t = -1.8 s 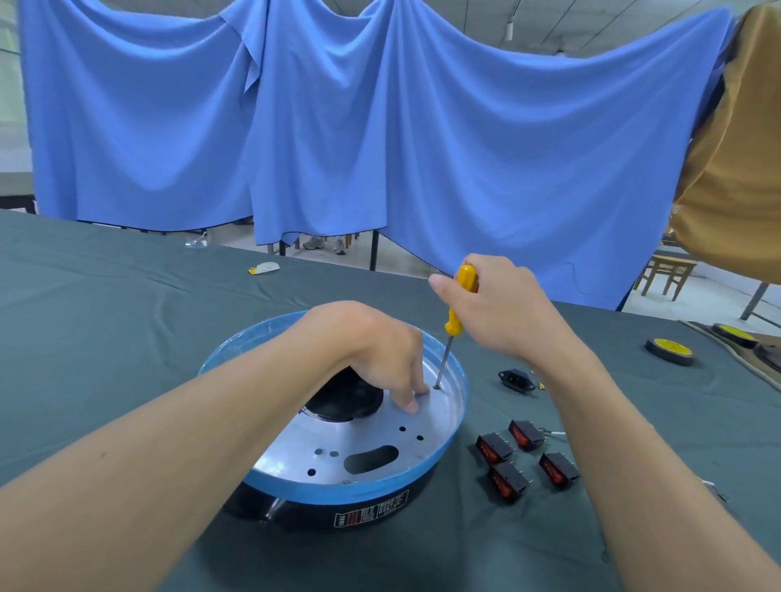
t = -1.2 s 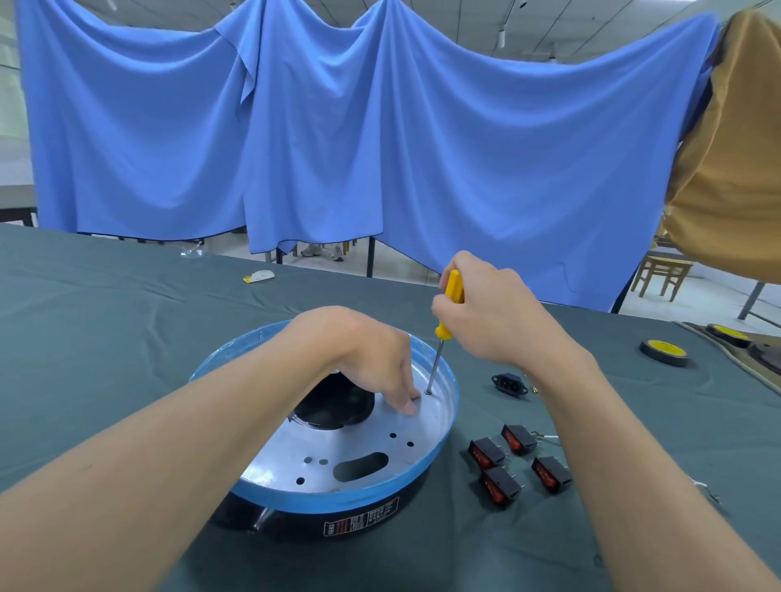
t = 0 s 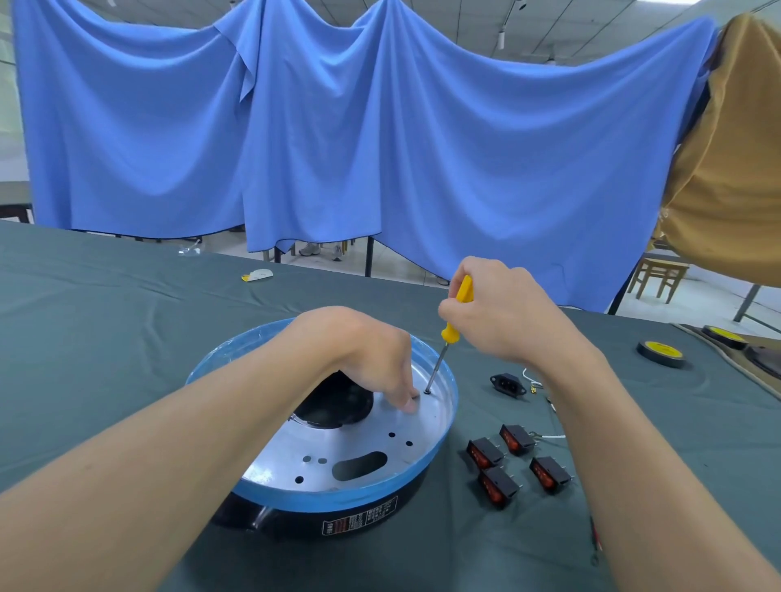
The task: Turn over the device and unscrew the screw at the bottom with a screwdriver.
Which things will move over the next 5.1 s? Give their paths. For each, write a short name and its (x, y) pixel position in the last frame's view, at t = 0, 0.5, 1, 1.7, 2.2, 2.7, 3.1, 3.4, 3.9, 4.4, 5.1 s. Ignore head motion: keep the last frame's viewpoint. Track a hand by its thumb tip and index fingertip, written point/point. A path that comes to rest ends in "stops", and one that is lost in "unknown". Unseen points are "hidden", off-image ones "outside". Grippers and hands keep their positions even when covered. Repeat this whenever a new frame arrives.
right hand: (445, 302)/(453, 302) (439, 298)/(456, 302) (433, 297)/(449, 304) (439, 291)/(466, 301) (443, 300)/(454, 296) (442, 302)/(453, 279) (418, 287)/(430, 269) (441, 292)/(450, 268) (446, 291)/(429, 261) (447, 279)/(438, 259) (442, 283)/(432, 268)

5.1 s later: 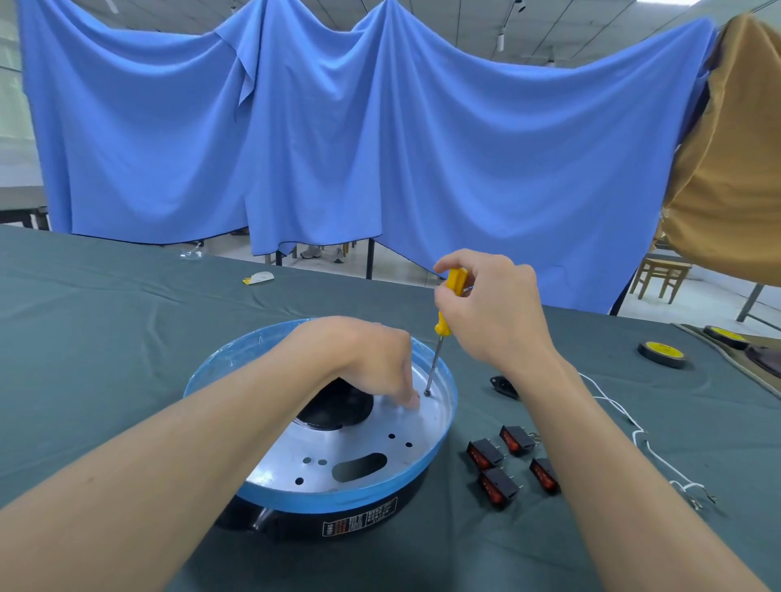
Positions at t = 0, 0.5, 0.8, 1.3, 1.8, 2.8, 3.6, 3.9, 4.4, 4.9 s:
right hand: (441, 285)/(431, 270) (432, 286)/(440, 256) (435, 286)/(429, 254) (436, 293)/(422, 260) (441, 305)/(443, 265) (432, 301)/(449, 297) (435, 299)/(456, 301) (438, 305)/(453, 297) (430, 295)/(458, 296) (441, 298)/(458, 300)

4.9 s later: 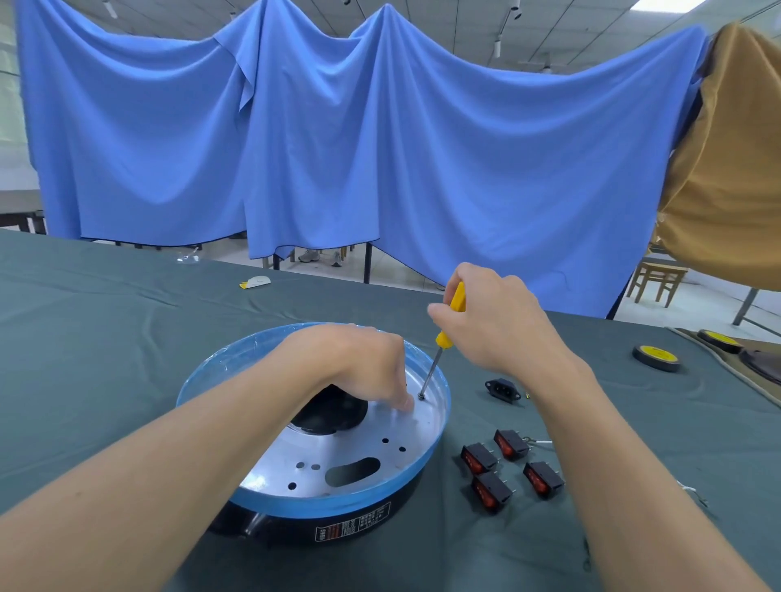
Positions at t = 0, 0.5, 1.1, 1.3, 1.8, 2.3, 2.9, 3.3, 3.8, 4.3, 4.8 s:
yellow-handled screwdriver: (444, 339) (443, 339) (445, 339) (445, 341) (441, 338) (446, 340) (441, 340) (442, 343) (449, 339) (466, 316) (498, 284)
long metal screw: (421, 398) (422, 397) (422, 397) (422, 397) (422, 397) (423, 397) (424, 397) (424, 398) (423, 390) (425, 384) (427, 378)
left hand: (417, 402)/(383, 404) (414, 401)/(381, 403) (418, 401)/(386, 404) (417, 401)/(381, 403) (415, 401)/(376, 397) (417, 401)/(387, 403) (416, 398)/(381, 405) (423, 384)/(414, 372) (417, 387)/(422, 396) (421, 384)/(408, 389) (424, 342)/(419, 347)
right hand: (435, 303)/(452, 305) (439, 311)/(450, 299) (434, 301)/(460, 306) (443, 312)/(453, 301) (434, 307)/(453, 303) (434, 296)/(460, 308) (435, 318)/(442, 303) (434, 321)/(439, 306) (444, 333)/(438, 314) (469, 298)/(479, 295) (499, 229)/(521, 261)

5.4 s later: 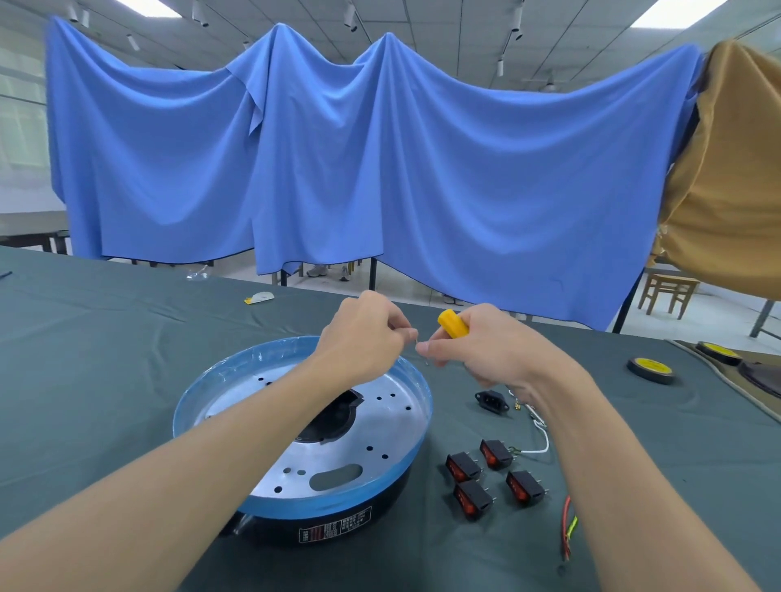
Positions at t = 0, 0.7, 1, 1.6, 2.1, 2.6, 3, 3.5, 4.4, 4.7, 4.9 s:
yellow-handled screwdriver: (459, 330) (469, 361) (457, 381) (458, 337) (426, 328) (411, 343) (408, 350) (410, 358) (406, 377) (456, 265) (503, 252)
round blue and black electric cooker: (303, 437) (302, 436) (303, 437) (303, 437) (305, 438) (305, 436) (299, 433) (294, 433) (290, 433) (289, 434) (277, 432)
long metal screw: (415, 343) (447, 371) (443, 399) (439, 405) stops
left hand: (412, 328)/(413, 340) (416, 399)/(395, 396) (409, 400)/(394, 402) (369, 386)/(387, 403) (381, 387)/(402, 399) (388, 364)/(388, 370) (389, 483)/(381, 411) (381, 483)/(378, 420) (382, 480)/(377, 419) (385, 474)/(378, 412) (387, 465)/(375, 408)
right hand: (416, 346)/(442, 364) (464, 373)/(465, 371) (459, 395)/(466, 386) (443, 349)/(465, 352) (408, 288)/(418, 291) (399, 302)/(412, 301) (391, 310)/(408, 310) (406, 330)/(403, 316) (382, 359)/(391, 351) (467, 226)/(475, 211) (493, 253)/(487, 230)

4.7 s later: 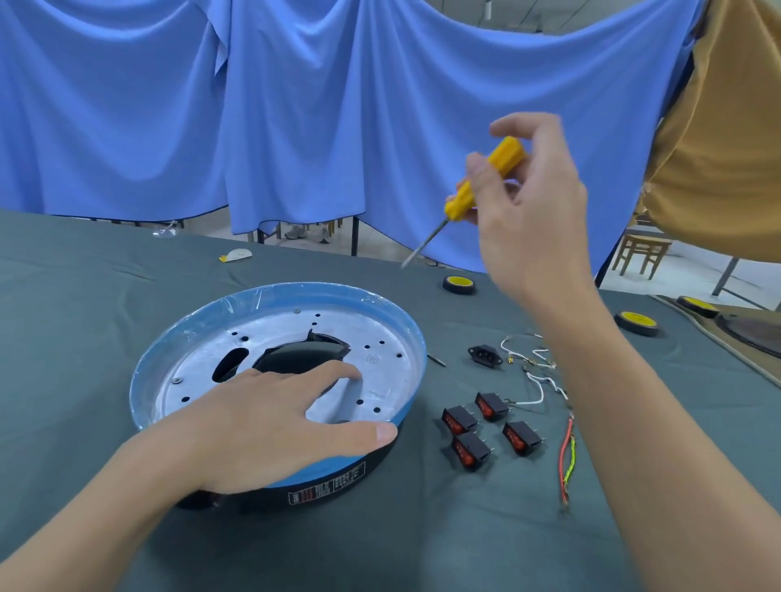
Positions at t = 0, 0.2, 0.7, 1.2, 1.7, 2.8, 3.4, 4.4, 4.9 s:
yellow-handled screwdriver: (463, 200) (511, 188) (414, 356) (417, 357) (443, 327) (466, 262) (424, 270) (417, 285) (410, 291)
round blue and black electric cooker: (279, 389) (266, 388) (261, 392) (259, 393) (263, 392) (273, 386) (276, 379) (280, 366) (276, 377)
left hand: (391, 426)/(374, 364) (391, 416)/(371, 361) (360, 404)/(361, 367) (383, 408)/(355, 364) (385, 406)/(356, 365) (366, 468)/(359, 384) (413, 374)/(369, 370) (394, 389)/(361, 390) (391, 396)/(352, 361)
right hand: (477, 152)/(487, 134) (501, 190)/(495, 163) (397, 389)/(412, 378) (416, 386)/(422, 376) (437, 353)/(440, 347) (438, 256)/(441, 263) (409, 225)/(425, 235) (409, 248)/(418, 248) (404, 255)/(414, 257)

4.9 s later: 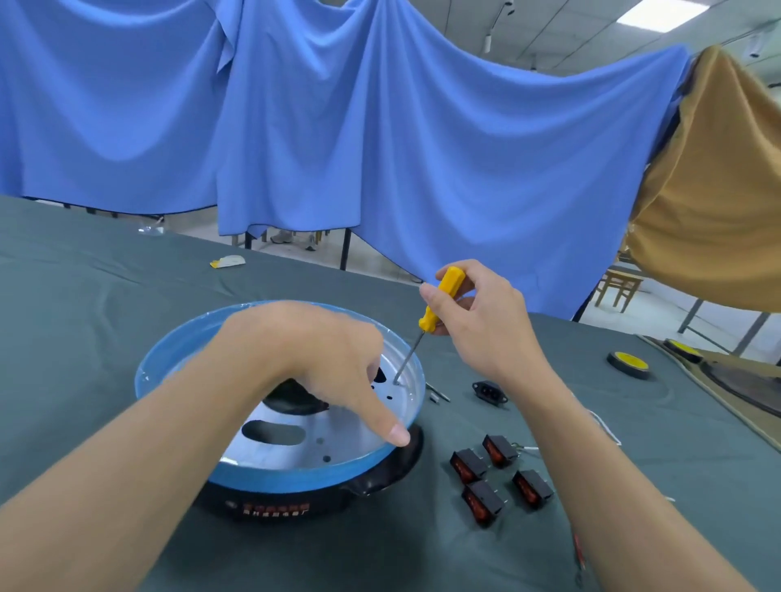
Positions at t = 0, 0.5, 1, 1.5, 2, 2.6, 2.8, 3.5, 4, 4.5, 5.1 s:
yellow-handled screwdriver: (428, 321) (402, 309) (401, 312) (421, 312) (415, 312) (418, 314) (415, 311) (413, 314) stops
left hand: (411, 438)/(361, 390) (425, 435)/(422, 382) (412, 431)/(355, 385) (413, 422)/(381, 362) (406, 402)/(409, 379) (408, 389)/(362, 396) (410, 387)/(364, 399) (410, 384)/(368, 399) (412, 383)/(375, 395) (410, 382)/(370, 393) (414, 384)/(364, 392)
right hand: (426, 283)/(435, 285) (380, 283)/(398, 258) (387, 285)/(387, 271) (431, 287)/(412, 272) (396, 275)/(405, 247) (426, 283)/(408, 267) (404, 273)/(400, 263) (422, 290)/(398, 264) (404, 275)/(409, 247) (391, 275)/(394, 256) (416, 301)/(401, 289)

